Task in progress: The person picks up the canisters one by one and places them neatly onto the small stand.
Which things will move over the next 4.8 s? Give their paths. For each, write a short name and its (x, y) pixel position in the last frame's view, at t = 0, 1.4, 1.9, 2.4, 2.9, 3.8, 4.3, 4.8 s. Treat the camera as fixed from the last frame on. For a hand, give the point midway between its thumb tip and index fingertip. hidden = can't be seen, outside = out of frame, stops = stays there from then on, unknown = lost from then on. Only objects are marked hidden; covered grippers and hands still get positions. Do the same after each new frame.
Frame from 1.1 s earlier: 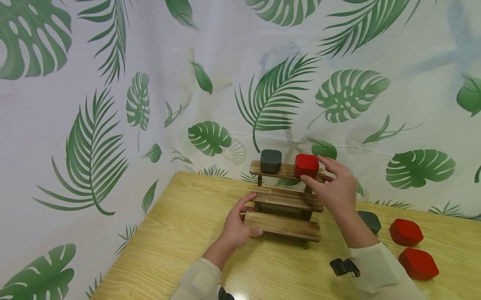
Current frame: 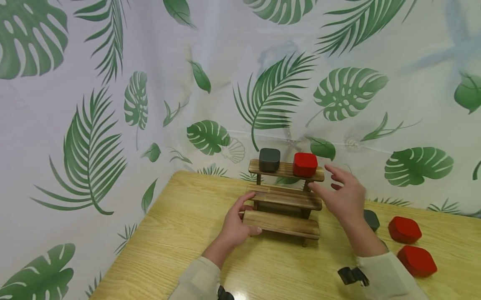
dark gray canister: (371, 220) (371, 220) (371, 220) (371, 220) (371, 220) (362, 219) stops
right hand: (319, 171) (337, 189) (345, 195) (351, 202) (354, 207) (353, 212) stops

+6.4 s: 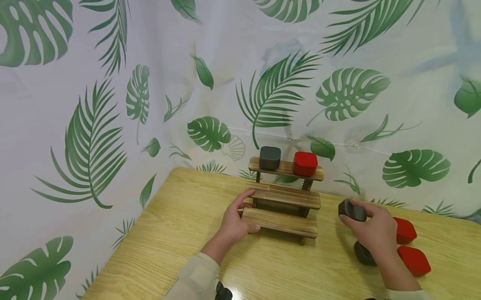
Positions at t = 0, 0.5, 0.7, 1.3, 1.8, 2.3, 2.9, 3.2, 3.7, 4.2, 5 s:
dark gray canister: (352, 211) (347, 209) (343, 208) (337, 205) (332, 203) (326, 200) (321, 198) (317, 198) (309, 197) (301, 194) (288, 192)
right hand: (345, 203) (340, 201) (338, 200) (333, 196) (329, 195) (322, 194) (317, 194) (314, 193) (307, 192) (300, 191) (286, 189)

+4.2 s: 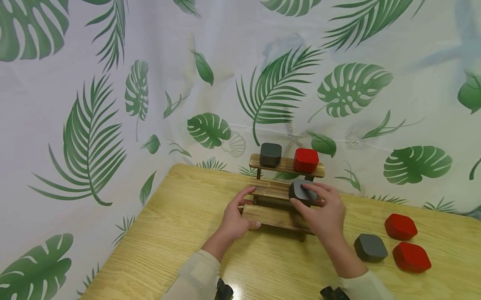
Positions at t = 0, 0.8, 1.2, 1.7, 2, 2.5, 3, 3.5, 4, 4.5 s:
dark gray canister: (302, 192) (288, 189) (282, 187) (276, 185) (272, 185) (270, 184) stops
right hand: (301, 188) (287, 186) (282, 185) (275, 183) (271, 182) (268, 181) (266, 181) (269, 181) (278, 185) (295, 189)

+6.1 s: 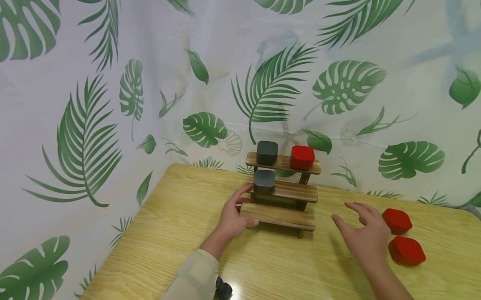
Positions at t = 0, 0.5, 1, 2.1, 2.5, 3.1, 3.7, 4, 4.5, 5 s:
dark gray canister: (366, 243) (366, 243) (365, 241) (366, 242) (363, 239) (357, 228) (349, 216) (340, 211) (331, 204) (325, 199)
right hand: (339, 204) (351, 214) (354, 221) (355, 232) (354, 229) (347, 219) (341, 208) (335, 202) (327, 196) (322, 193)

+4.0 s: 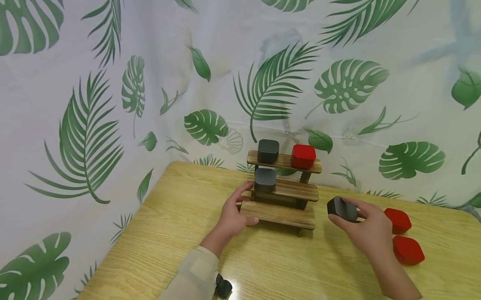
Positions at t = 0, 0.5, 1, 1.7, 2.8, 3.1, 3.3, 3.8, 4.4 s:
dark gray canister: (342, 210) (333, 202) (327, 198) (320, 193) (307, 187) (304, 186) stops
right hand: (335, 202) (327, 195) (322, 192) (315, 188) (303, 183) stops

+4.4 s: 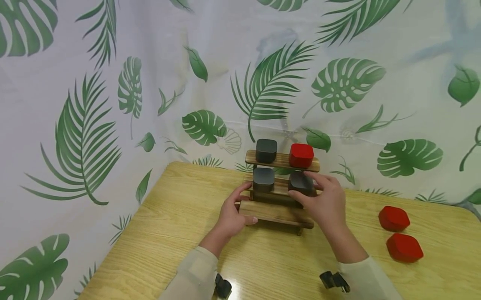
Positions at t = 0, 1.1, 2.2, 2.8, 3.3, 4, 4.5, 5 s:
right hand: (300, 180) (338, 183) (375, 198) (381, 205) (381, 208) (381, 208) (379, 207) (378, 204)

